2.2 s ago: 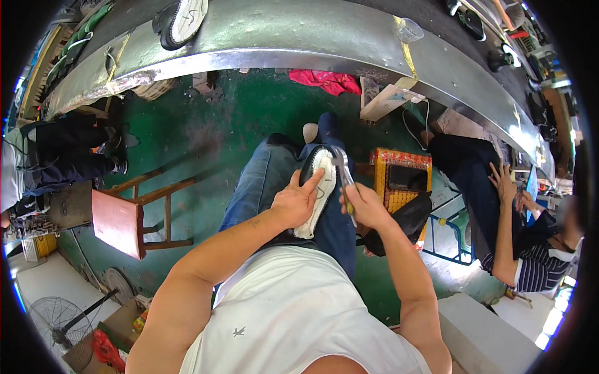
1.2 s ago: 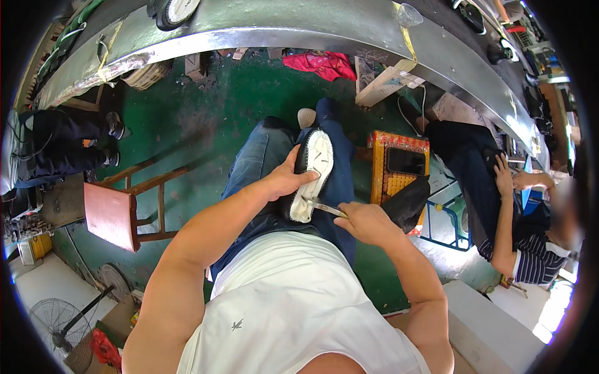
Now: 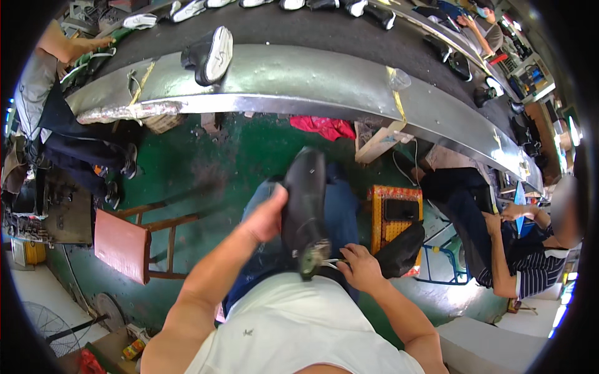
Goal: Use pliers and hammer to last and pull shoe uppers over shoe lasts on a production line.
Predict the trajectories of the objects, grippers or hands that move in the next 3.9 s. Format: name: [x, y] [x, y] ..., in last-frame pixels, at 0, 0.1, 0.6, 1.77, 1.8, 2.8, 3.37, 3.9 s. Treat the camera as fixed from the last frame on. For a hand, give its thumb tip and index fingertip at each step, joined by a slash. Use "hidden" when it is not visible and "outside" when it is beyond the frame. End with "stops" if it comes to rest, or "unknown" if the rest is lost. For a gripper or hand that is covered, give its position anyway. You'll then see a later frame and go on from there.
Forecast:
black ankle boot on last: [305, 210] [301, 219] [303, 219] [358, 81] [359, 73] [372, 39] [378, 33] [383, 34]
left hand: [284, 183]/[305, 192] [284, 190]/[303, 199] [286, 195]/[311, 206] [273, 85]/[253, 64] [255, 71]/[232, 49] [302, 47]/[295, 45] [311, 7]/[293, 8] [283, 7]/[270, 9]
right hand: [339, 263]/[341, 252] [337, 256]/[337, 239] [320, 238]/[321, 214] [359, 109]/[358, 96] [362, 93]/[360, 83] [367, 45]/[385, 51] stops

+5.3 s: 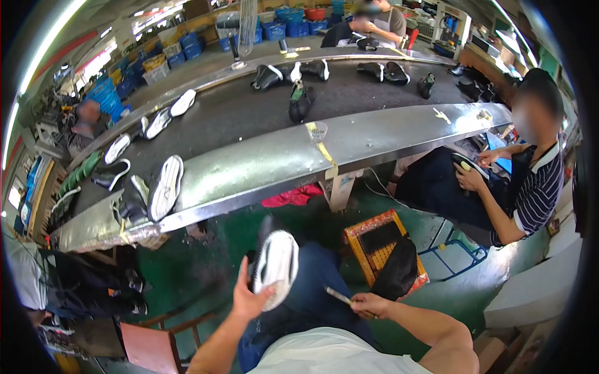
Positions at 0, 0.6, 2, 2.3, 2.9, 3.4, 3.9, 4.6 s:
metal lasting pliers: [340, 296] [317, 281] [274, 301] [273, 296] [279, 290] [308, 273] [317, 282] [297, 305]
black ankle boot on last: [275, 265] [295, 294] [284, 301] [283, 300] [291, 298] [297, 293] [306, 292] [311, 287]
left hand: [274, 284]/[250, 259] [299, 270]/[291, 255] [272, 291]/[265, 271] [267, 296]/[264, 266] [280, 274]/[279, 262] [284, 292]/[279, 281] [299, 319]/[282, 293] [305, 312]/[287, 292]
right hand: [349, 307]/[349, 306] [335, 301]/[335, 300] [312, 307]/[310, 297] [309, 304]/[309, 296] [319, 303]/[324, 300] [313, 291]/[323, 288] [319, 299]/[326, 291] [342, 307]/[339, 298]

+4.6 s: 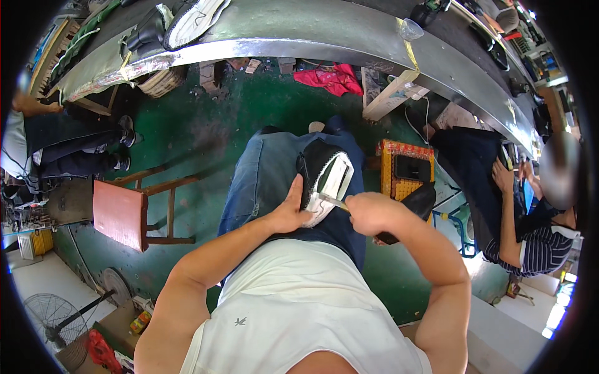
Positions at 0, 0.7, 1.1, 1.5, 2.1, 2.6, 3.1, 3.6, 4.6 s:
metal lasting pliers: [334, 201] [331, 187] [337, 179] [343, 156] [332, 188] [364, 188] [348, 197] [342, 188] [336, 175]
black ankle boot on last: [325, 182] [318, 173] [321, 169] [321, 170] [321, 172] [307, 151] [322, 182] [327, 184] [321, 177]
left hand: [309, 209]/[297, 176] [294, 173]/[293, 167] [308, 185]/[306, 163] [314, 190]/[322, 168] [309, 204]/[292, 171] [306, 156]/[296, 113] [303, 163]/[314, 168] [308, 180]/[310, 171] [315, 174]/[303, 156]
right hand: [355, 222]/[354, 210] [343, 204]/[346, 193] [345, 193]/[349, 185] [348, 177]/[350, 178] [340, 202]/[346, 205] [358, 201]/[353, 203] [356, 222]/[354, 210] [359, 207]/[364, 198] [341, 198]/[345, 196]

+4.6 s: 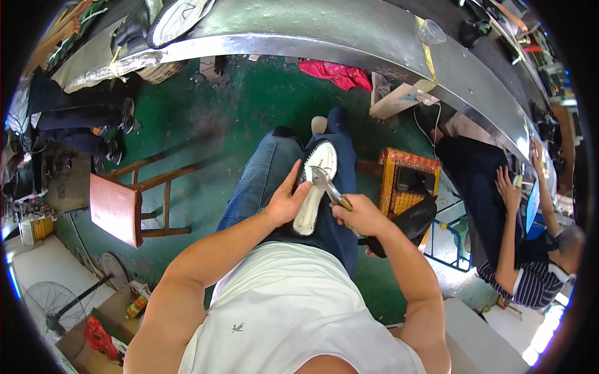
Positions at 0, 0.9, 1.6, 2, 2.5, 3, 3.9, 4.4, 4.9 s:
metal lasting pliers: [330, 189] [333, 191] [349, 189] [334, 165] [330, 187] [345, 194] [327, 217] stops
black ankle boot on last: [314, 187] [313, 187] [316, 189] [321, 191] [319, 194] [315, 191] [288, 178] outside outside
black ankle boot on last: [180, 21] [180, 21] [180, 21] [180, 21] [180, 21] [180, 21] [180, 21] [180, 21] [195, 8]
left hand: [308, 185]/[298, 162] [311, 188]/[301, 163] [310, 189]/[315, 165] [311, 194]/[320, 171] [312, 206]/[295, 168] [314, 179]/[309, 165] [275, 139]/[318, 146] [205, 16]/[182, 1] [193, 14]/[172, 0]
right hand: [333, 212]/[339, 210] [331, 212]/[330, 211] [347, 206]/[342, 212] [340, 177]/[348, 189] [334, 204]/[347, 207] [344, 212]/[344, 221] [315, 218]/[334, 171] [388, 30]/[364, 30] outside

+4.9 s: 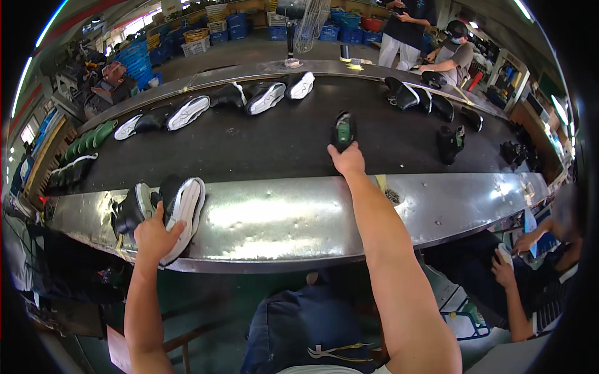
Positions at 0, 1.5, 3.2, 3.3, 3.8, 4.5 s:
metal lasting pliers: [335, 353] [346, 334] [332, 335] [342, 325] [345, 329] [334, 352]
black ankle boot on last: [343, 132] [358, 273] stops
black ankle boot on last: [182, 215] [307, 355] [307, 358] [305, 355] [310, 354] [317, 356]
left hand: [182, 226]/[159, 203] [315, 336]/[309, 318] [303, 346]/[307, 325] [297, 351]/[300, 327] [298, 373]/[298, 343] [297, 363]/[303, 350]
right hand: [331, 144]/[355, 143] [343, 368]/[340, 366] [330, 361]/[333, 361] [326, 363]/[335, 359] [337, 367]/[342, 357] outside

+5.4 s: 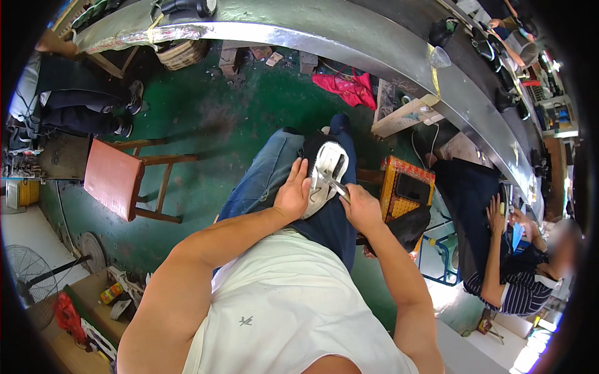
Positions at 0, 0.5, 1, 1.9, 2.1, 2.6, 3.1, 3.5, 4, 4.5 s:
metal lasting pliers: [337, 186] [348, 163] [333, 192] [364, 206] [359, 207] [350, 196] [336, 188] [348, 174] [342, 179] [347, 153]
black ankle boot on last: [324, 176] [326, 172] [323, 176] [317, 164] [322, 177] [338, 179] [324, 174] [328, 173] stops
left hand: [308, 180]/[304, 161] [317, 190]/[326, 167] [310, 194]/[294, 170] [344, 139]/[340, 116] [336, 169]/[331, 154] [324, 190]/[321, 177] [313, 167]/[315, 158] [325, 172]/[316, 148] [321, 173]/[328, 147] [324, 178]/[331, 154]
right hand: [345, 202]/[348, 189] [348, 189]/[351, 189] [337, 204]/[345, 205] [356, 226]/[354, 216] [352, 229]/[352, 222] [357, 217]/[360, 196] [336, 205]/[342, 201] [355, 187]/[358, 180] [337, 193]/[333, 197] [351, 165]/[353, 181]

